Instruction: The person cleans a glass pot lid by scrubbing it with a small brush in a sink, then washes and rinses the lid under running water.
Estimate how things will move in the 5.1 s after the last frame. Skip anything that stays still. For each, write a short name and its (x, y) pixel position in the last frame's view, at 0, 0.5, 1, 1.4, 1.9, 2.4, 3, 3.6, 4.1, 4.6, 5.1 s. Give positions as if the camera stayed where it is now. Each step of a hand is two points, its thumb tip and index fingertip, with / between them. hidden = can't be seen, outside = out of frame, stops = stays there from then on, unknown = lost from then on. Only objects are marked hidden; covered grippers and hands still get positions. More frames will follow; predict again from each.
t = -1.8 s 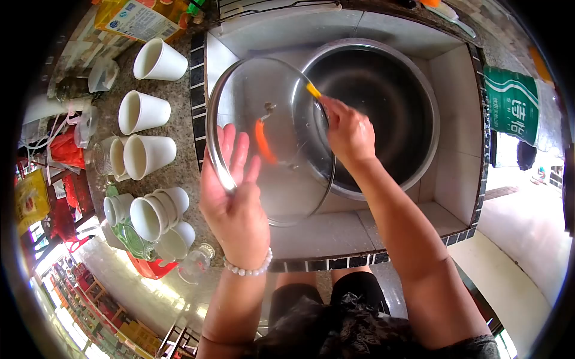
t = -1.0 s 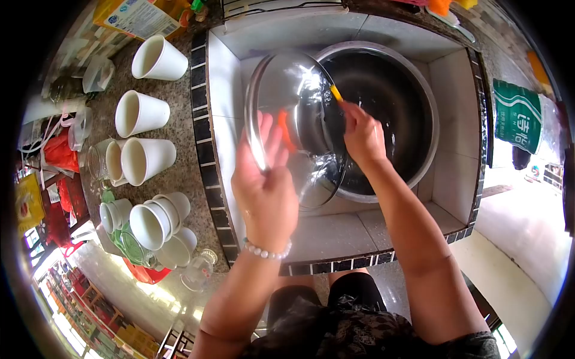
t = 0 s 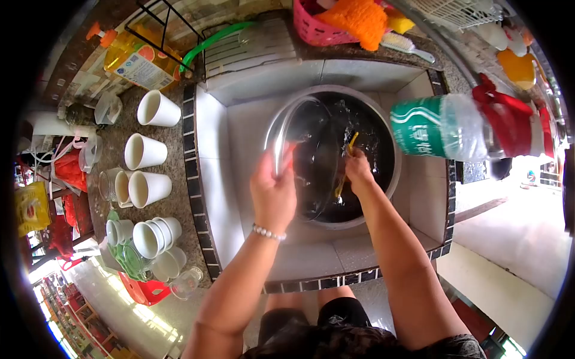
glass pot lid with orange handle: (307, 158) (321, 157) (325, 154) (325, 154) (335, 158) (329, 157) (330, 167) (310, 179) (306, 190) (295, 171) (293, 161)
small yellow brush: (348, 162) (315, 153) (327, 194) (368, 176) (385, 25) (379, 19) (372, 12) stops
orange sponge cloth: (358, 18) (358, 18) (358, 18) (358, 18) (358, 18) (349, 21) (316, 152) (270, 151) (255, 157) (324, 151) (319, 196)
left hand: (290, 168)/(277, 141) (294, 153)/(277, 136) (320, 150)/(328, 154) (302, 145)/(306, 159) (308, 190)/(290, 163) (299, 171)/(293, 165) (306, 187)/(300, 159) (291, 189)/(286, 177) (265, 174)/(267, 165) (258, 173)/(251, 159) (260, 167)/(246, 149)
right hand: (345, 154)/(342, 151) (326, 162)/(324, 146) (324, 179)/(315, 176) (385, 207)/(380, 208) (433, 25)/(428, 12) (367, 23)/(372, 4) (327, 165)/(316, 149) (279, 149)/(268, 140) (261, 156)/(259, 153) (324, 149)/(329, 142) (322, 199)/(322, 190)

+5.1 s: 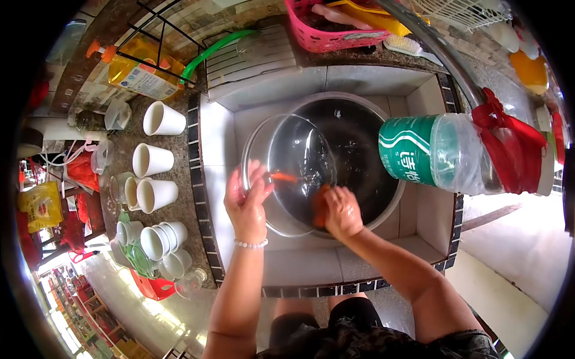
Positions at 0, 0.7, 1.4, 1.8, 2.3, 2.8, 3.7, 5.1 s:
glass pot lid with orange handle: (289, 175) (294, 184) (294, 187) (302, 181) (339, 166) (315, 168) (325, 176) (323, 175)
orange sponge cloth: (322, 206) (307, 152) (315, 160) (283, 211) (387, 190) (354, 190) (292, 192) (316, 128)
left hand: (259, 178)/(246, 160) (265, 199)/(248, 168) (260, 200)/(244, 172) (264, 184)/(263, 168) (281, 169)/(293, 169) (262, 181)/(281, 166) (267, 183)/(287, 165) (296, 206)/(282, 164)
right hand: (324, 208)/(324, 199) (312, 161)/(311, 140) (323, 176)/(318, 153) (288, 236)/(284, 205) (407, 161)/(394, 162) (347, 170)/(347, 159) (294, 204)/(294, 191) (320, 131)/(328, 120)

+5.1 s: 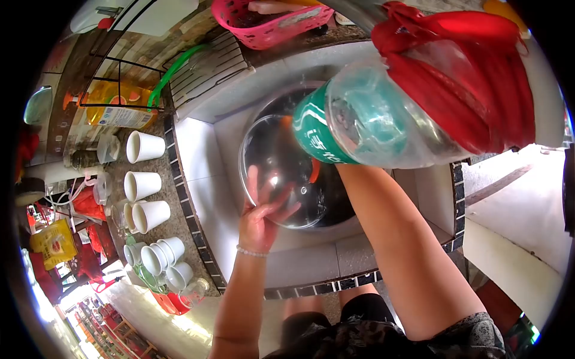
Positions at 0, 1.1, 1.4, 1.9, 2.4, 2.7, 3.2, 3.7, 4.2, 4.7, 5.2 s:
glass pot lid with orange handle: (295, 171) (239, 214) (234, 216) (264, 184) (292, 156) (297, 161) (285, 163) (299, 142) (259, 150) (269, 129) (336, 129)
orange sponge cloth: (287, 123) (324, 169) (329, 178) (339, 197) stops
left hand: (273, 206)/(253, 166) (176, 260)/(186, 226) (161, 266)/(171, 242) (188, 229)/(199, 210) (203, 178)/(224, 170) (270, 129)/(238, 105) (334, 145)/(330, 97) (318, 207)/(311, 163) (191, 182)/(216, 174) (210, 182)/(234, 175) (270, 157)/(298, 167)
right hand: (293, 125)/(301, 112) (323, 165)/(333, 152) (331, 161)/(324, 166) unknown

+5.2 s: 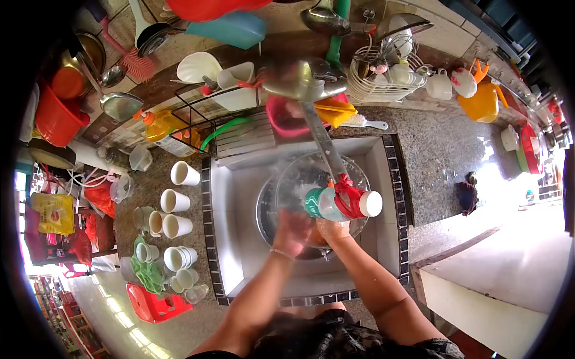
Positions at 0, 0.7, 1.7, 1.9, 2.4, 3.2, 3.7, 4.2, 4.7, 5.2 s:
glass pot lid with orange handle: (322, 199) (293, 205) (328, 197) (302, 204) (245, 223) (296, 241) (316, 210) (277, 193) (269, 206) (325, 235)
left hand: (281, 208)/(296, 217) (258, 214)/(261, 200) (282, 186)/(288, 194) (253, 203)/(266, 210) (216, 247)/(224, 242) (317, 197)/(316, 188) (277, 219)/(277, 208) (284, 245)/(279, 221) (274, 257)/(274, 234) (300, 260)/(312, 256)
right hand: (318, 200)/(323, 189) (293, 205)/(290, 184) (373, 193)/(366, 205) (354, 207)/(349, 210) (289, 181)/(283, 189) (332, 228)/(327, 216) (356, 206)/(354, 195) (304, 221)/(297, 224) (311, 193)/(316, 181) (281, 223)/(277, 216)

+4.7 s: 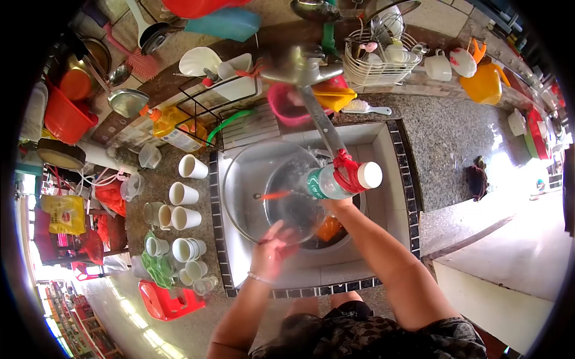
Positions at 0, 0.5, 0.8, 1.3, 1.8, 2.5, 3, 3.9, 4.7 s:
glass pot lid with orange handle: (274, 193) (332, 220) (330, 205) (327, 184) (312, 193) (256, 219) (324, 182) (269, 190) (241, 249)
left hand: (280, 244)/(280, 221) (307, 246)/(319, 243) (299, 242)/(312, 229) (305, 209)/(313, 210) (287, 225)/(289, 201) (227, 244)/(237, 231) (278, 193)/(287, 191) (282, 230)/(266, 206) (234, 274)/(233, 251)
right hand: (317, 180)/(321, 168) (287, 209)/(283, 203) (336, 159)/(338, 151) (356, 210)/(353, 200) (352, 199)/(345, 194) (300, 198)/(297, 186) (365, 180)/(363, 178) (296, 198)/(306, 185) (322, 68)/(307, 45)

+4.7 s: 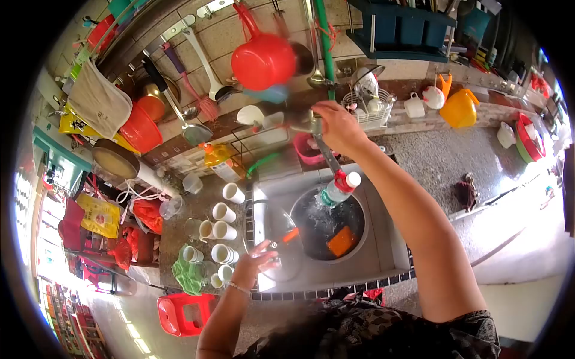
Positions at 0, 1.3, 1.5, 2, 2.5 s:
glass pot lid with orange handle: (274, 241) (266, 260) (295, 280) (469, 262) (472, 262)
left hand: (268, 255)/(267, 245) (232, 271)/(245, 267) (260, 277)/(272, 277) (468, 291)/(468, 280) (468, 189)/(473, 187)
right hand: (324, 124)/(316, 112) (248, 252)/(262, 247) (282, 263)/(295, 259) (456, 277)/(460, 266) (474, 264)/(475, 259)

